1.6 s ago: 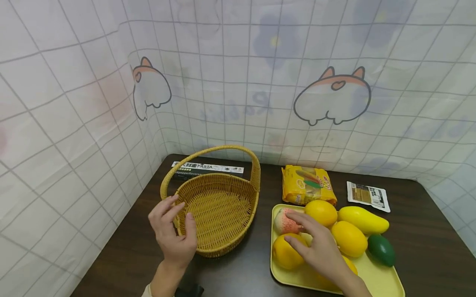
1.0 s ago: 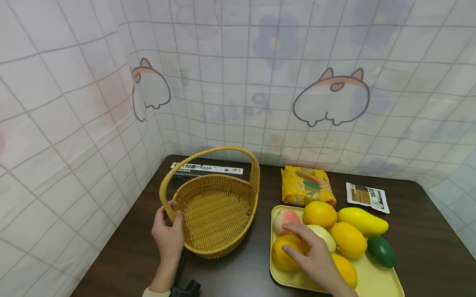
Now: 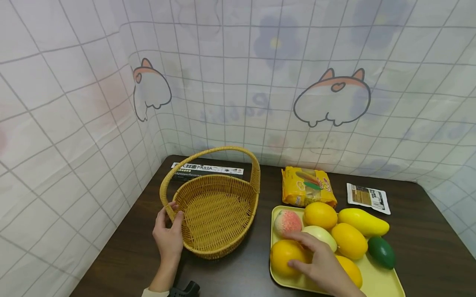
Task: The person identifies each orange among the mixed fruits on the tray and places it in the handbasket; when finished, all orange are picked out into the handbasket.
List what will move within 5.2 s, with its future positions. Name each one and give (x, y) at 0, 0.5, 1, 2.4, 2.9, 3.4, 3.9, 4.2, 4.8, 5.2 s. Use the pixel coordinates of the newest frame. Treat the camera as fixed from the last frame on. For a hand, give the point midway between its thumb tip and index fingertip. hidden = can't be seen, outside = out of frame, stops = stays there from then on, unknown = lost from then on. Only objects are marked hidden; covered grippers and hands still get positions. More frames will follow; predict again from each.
orange: (287, 257) (287, 261) (285, 260) (232, 221) (211, 221) (207, 210) (201, 210) (199, 215) (198, 219) (198, 220)
right hand: (282, 244) (279, 251) (277, 251) (231, 214) (209, 214) (205, 201) (200, 203) (198, 208) stops

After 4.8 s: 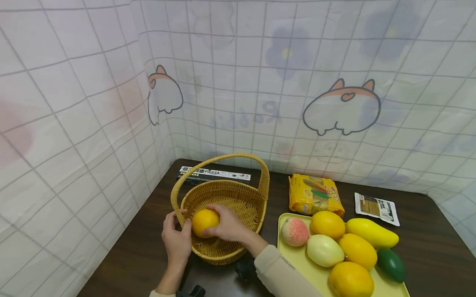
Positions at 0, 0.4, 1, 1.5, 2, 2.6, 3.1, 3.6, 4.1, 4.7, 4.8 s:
right hand: (204, 215) (205, 215) (219, 214) (238, 216) (275, 223) (317, 230) (357, 230) (357, 242) (349, 260) (342, 274) (341, 273)

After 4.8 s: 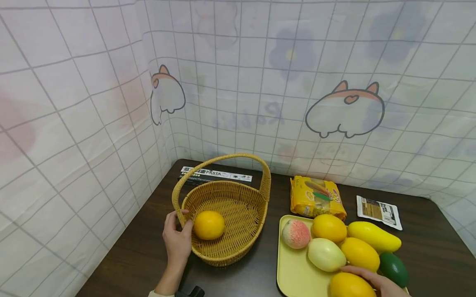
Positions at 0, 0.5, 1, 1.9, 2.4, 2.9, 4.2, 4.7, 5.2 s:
orange: (352, 287) (355, 286) (356, 273) (335, 263) (319, 254) (296, 243) (237, 232) (228, 237) (224, 237)
right hand: (342, 277) (344, 276) (346, 257) (328, 247) (310, 240) (289, 231) (235, 223) (224, 229) (220, 231)

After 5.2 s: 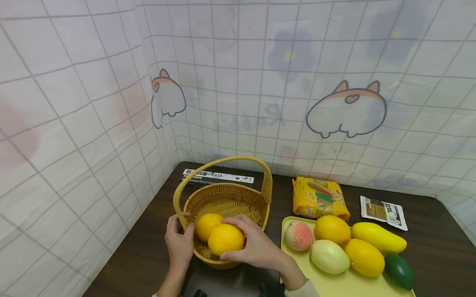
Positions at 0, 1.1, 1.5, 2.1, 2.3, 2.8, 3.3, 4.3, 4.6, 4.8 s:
orange: (226, 240) (220, 244) (221, 245) (214, 242) stops
right hand: (222, 234) (219, 236) (225, 235) (242, 224) (251, 219) (276, 212) (307, 220) (351, 236) (357, 237) (357, 237)

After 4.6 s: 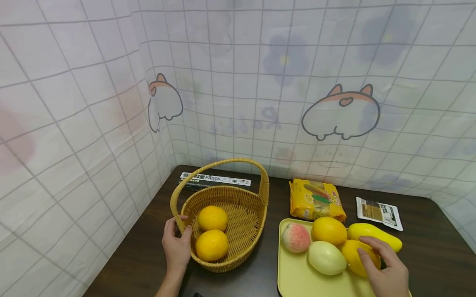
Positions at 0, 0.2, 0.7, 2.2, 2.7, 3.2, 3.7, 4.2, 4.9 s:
orange: (360, 257) (360, 258) (355, 258) (364, 252) (369, 250) (358, 246) (331, 239) (300, 231) (253, 237)
right hand: (354, 238) (353, 238) (344, 243) (358, 237) (366, 236) (354, 232) (326, 226) (294, 221) (249, 229)

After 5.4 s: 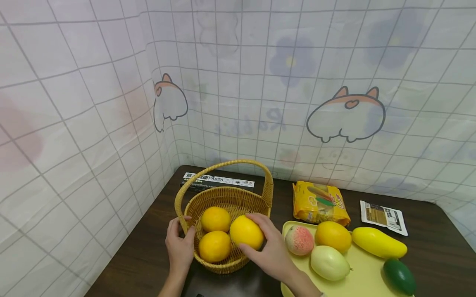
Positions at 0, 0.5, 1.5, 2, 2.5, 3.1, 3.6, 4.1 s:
right hand: (241, 225) (232, 227) (233, 224) (233, 224) (233, 225) (241, 227) (265, 220) (301, 207)

